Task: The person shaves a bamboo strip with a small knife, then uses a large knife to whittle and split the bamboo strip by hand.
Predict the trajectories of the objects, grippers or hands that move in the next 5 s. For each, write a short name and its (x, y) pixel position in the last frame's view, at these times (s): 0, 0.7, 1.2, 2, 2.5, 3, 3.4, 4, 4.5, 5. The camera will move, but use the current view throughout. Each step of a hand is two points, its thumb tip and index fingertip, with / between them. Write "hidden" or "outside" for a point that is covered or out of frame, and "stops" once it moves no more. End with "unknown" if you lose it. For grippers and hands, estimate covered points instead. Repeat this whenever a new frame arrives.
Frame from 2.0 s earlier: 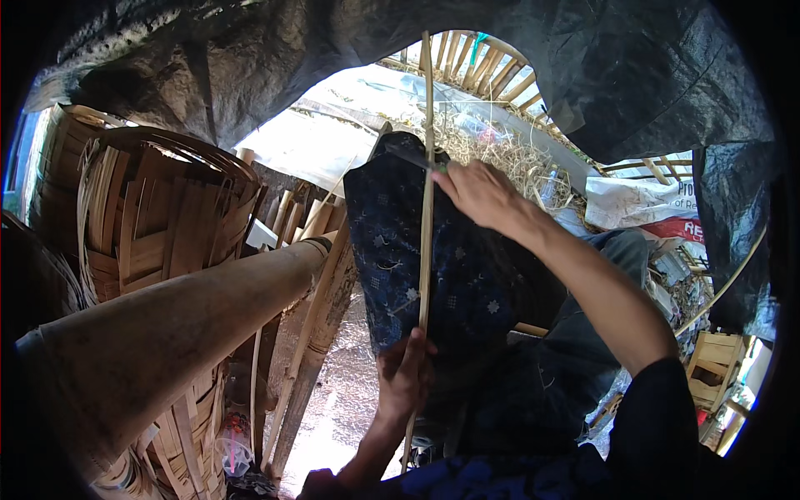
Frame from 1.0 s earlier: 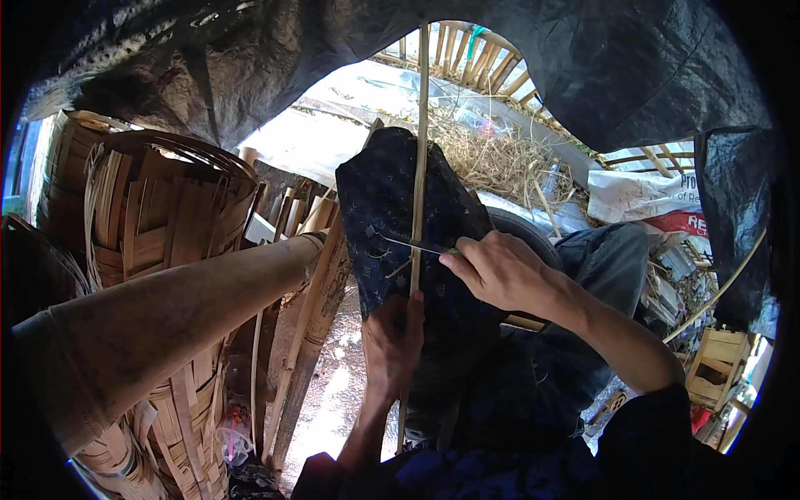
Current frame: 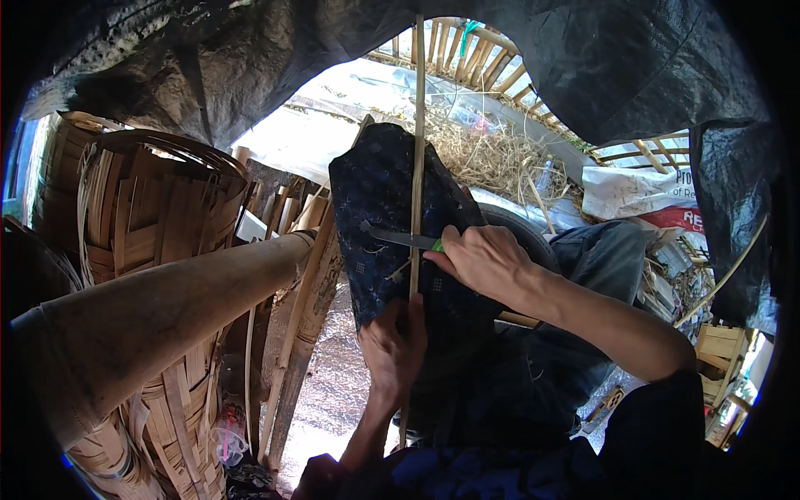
long thin bamboo strip: (416, 227) (415, 231) (424, 231) (424, 230) (447, 230) (413, 224) (410, 223) (411, 223) (410, 223) (422, 223)
small green-handled knife: (428, 244) (423, 214) (430, 221) (429, 215) (460, 164) (437, 221) (426, 214) (439, 213) (435, 217) (458, 190)
left hand: (413, 297)/(409, 322) (416, 297)/(412, 321) (422, 303)/(415, 326) (420, 299)/(414, 321) (431, 316)/(421, 339) (409, 301)/(403, 321) (412, 304)/(406, 331) (410, 304)/(404, 327) (412, 305)/(406, 328) (409, 317)/(413, 341)
right hand: (431, 254)/(464, 249) (422, 225)/(452, 221) (435, 234)/(460, 233) (434, 229)/(453, 226) (461, 171)/(473, 180) (443, 230)/(466, 233) (429, 224)/(454, 228) (447, 232)/(467, 231) (440, 230)/(464, 230) (464, 209)/(477, 205)

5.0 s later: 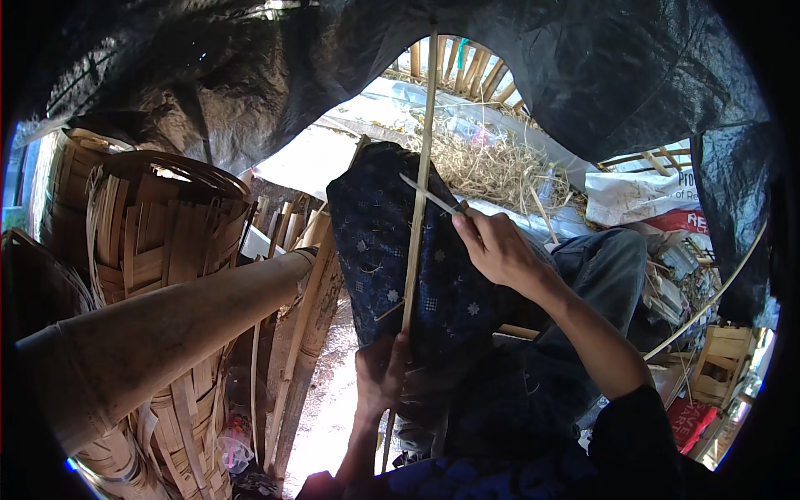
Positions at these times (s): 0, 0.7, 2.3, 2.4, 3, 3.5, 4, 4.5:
small green-handled knife: (450, 210) (433, 205) (449, 231) (453, 231) (441, 194) (434, 210) (420, 190) (422, 190)
left hand: (403, 334)/(408, 356) (388, 335)/(403, 364) (420, 338)/(424, 365) (419, 338)/(423, 364) (409, 339)/(415, 365) (407, 347)/(412, 368) (406, 345)/(407, 372) (401, 326)/(406, 346)
right hand: (456, 229)/(469, 224) (452, 224)/(441, 206) (447, 237)/(474, 244) (453, 238)/(479, 245) (449, 203)/(468, 212) (435, 220)/(458, 225) (423, 201)/(449, 211) (422, 203)/(450, 214)

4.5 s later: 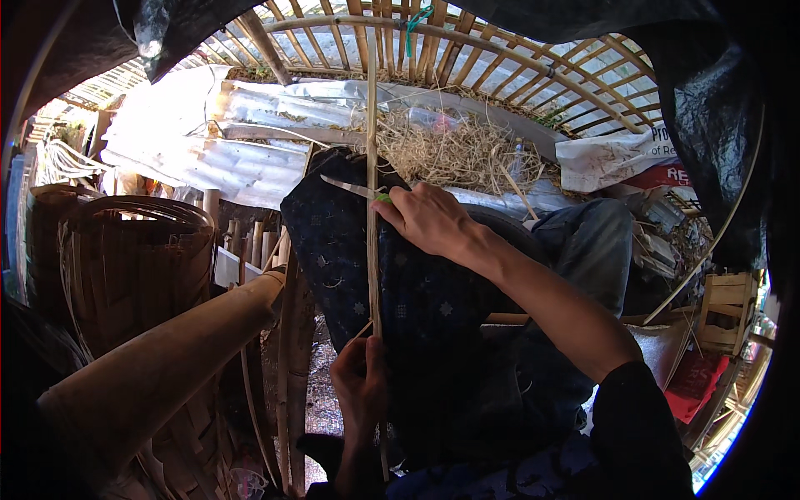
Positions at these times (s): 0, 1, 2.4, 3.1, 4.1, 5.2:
long thin bamboo strip: (372, 250) (428, 267) (426, 269) (420, 272) (430, 242) (433, 245)
small green-handled knife: (375, 195) (441, 225) (448, 218) (434, 197) (444, 251) (443, 236)
left hand: (375, 340)/(385, 358) (415, 345)/(413, 352) (414, 352)/(416, 373) (412, 353)/(419, 377) (418, 322)/(406, 344) (419, 318)/(408, 338)
right hand: (377, 208)/(409, 215) (452, 233)/(469, 237) (455, 227)/(464, 230) (435, 204)/(454, 208) (447, 259)/(468, 276) (448, 243)/(467, 257)

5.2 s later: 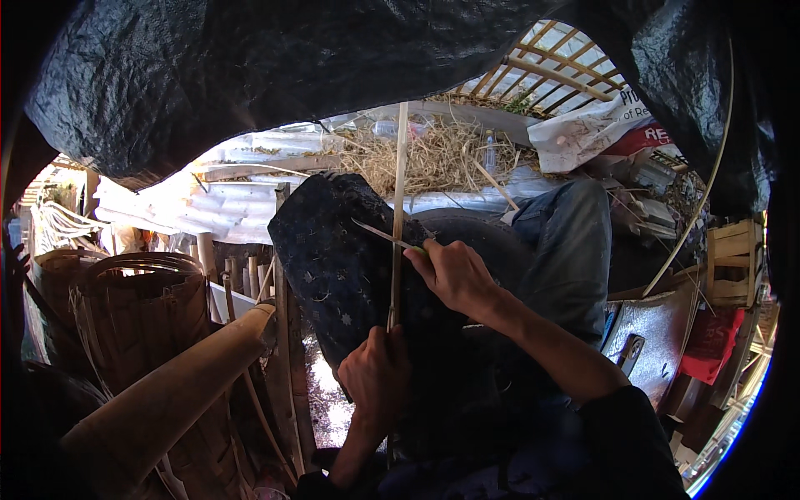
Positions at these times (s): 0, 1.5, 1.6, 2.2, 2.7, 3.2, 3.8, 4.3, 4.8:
small green-handled knife: (406, 245) (401, 256) (401, 257) (427, 259) (408, 247) (430, 250) (428, 221) (408, 223) (410, 200)
left hand: (394, 328)/(386, 348) (398, 340)/(392, 365) (399, 340)/(393, 365) (397, 343)/(395, 367) (401, 346)/(400, 371) (394, 348)/(397, 385) (384, 344)/(394, 379) (381, 344)/(384, 380) (383, 348)/(387, 385)
right hand: (411, 251)/(435, 262) (402, 267)/(430, 279) (401, 267)/(427, 275) (435, 268)/(448, 271) (419, 254)/(437, 257) (434, 258)/(450, 266) (430, 218)/(436, 230) (414, 232)/(423, 230) (415, 207)/(427, 205)

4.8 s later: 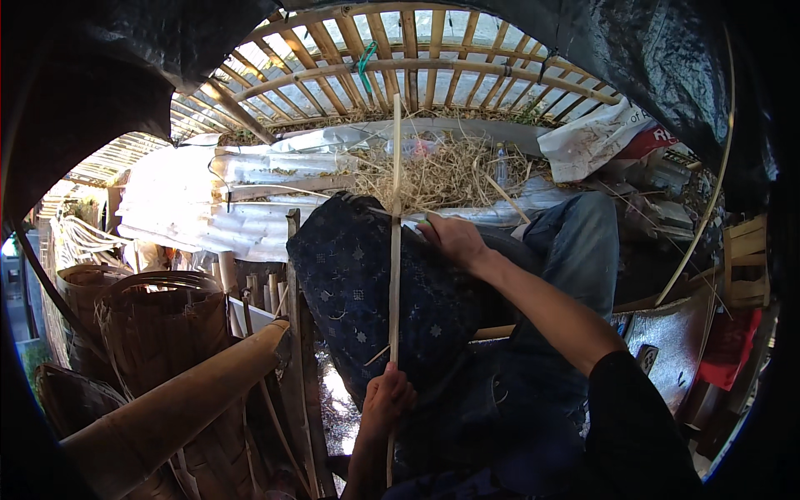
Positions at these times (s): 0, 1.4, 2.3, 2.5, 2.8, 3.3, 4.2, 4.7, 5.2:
long thin bamboo strip: (395, 281) (402, 270) (473, 258) (467, 264) (457, 279) (430, 274) (422, 258) (425, 264) (411, 261)
small green-handled knife: (415, 221) (582, 288) hidden hidden hidden hidden hidden hidden hidden
large dark curved knife: hidden hidden (628, 347) (628, 347) (628, 347) (628, 347) (622, 385) (570, 281) (453, 304)
left hand: (388, 360)/(391, 395) (398, 322)/(406, 360) (467, 294)/(465, 337) (465, 306)/(469, 341) (450, 344)/(450, 371) (427, 338)/(427, 364) (422, 319)/(416, 338) (418, 324)/(412, 345) (409, 339)/(403, 361)
right hand: (419, 227)/(432, 225) (578, 318)/(587, 295) (516, 261)/(495, 281) (465, 258)/(453, 276) (453, 257)/(448, 274) (616, 380)/(619, 374) (593, 432)/(597, 427) (593, 377)/(607, 356) (524, 384)/(520, 368)

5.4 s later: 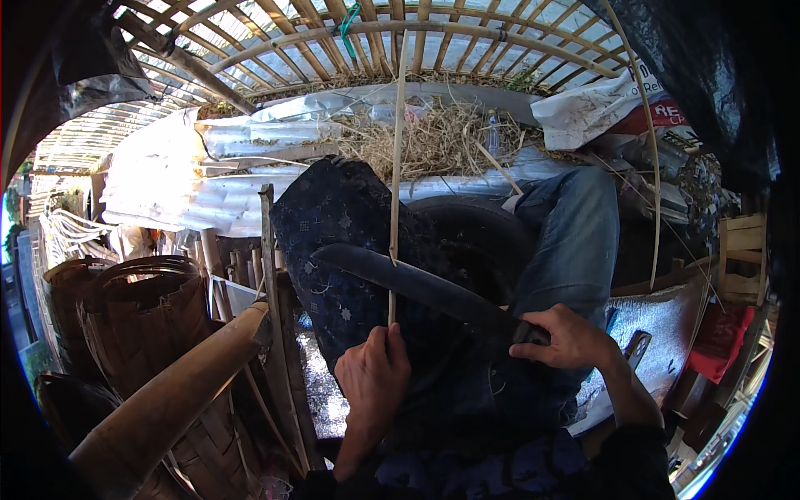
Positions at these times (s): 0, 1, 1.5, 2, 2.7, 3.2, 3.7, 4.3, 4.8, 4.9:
long thin bamboo strip: (394, 235) (380, 251) (383, 247) (381, 246) (382, 239) (380, 243) (374, 245) (377, 241) (382, 223) (384, 221)
large dark curved knife: (431, 290) (406, 269) (390, 293) (390, 278) (393, 259) (395, 264) (403, 255) (405, 229) (394, 228) (376, 289)
left hand: (393, 327)/(386, 350) (356, 310)/(367, 344) (367, 317)/(374, 347) (368, 316)/(377, 347) (360, 317)/(370, 345) (373, 344)/(369, 344) (362, 327)/(353, 336) (373, 296)/(364, 327) stops
right hand: (511, 357)/(514, 339) (501, 336)/(504, 317) (502, 334)/(503, 316) (496, 330)/(496, 311) (490, 314)/(497, 300) (480, 318)/(498, 299) (493, 307)/(501, 285) (491, 292)/(500, 269) (494, 276)/(494, 255) (492, 286)/(487, 262)

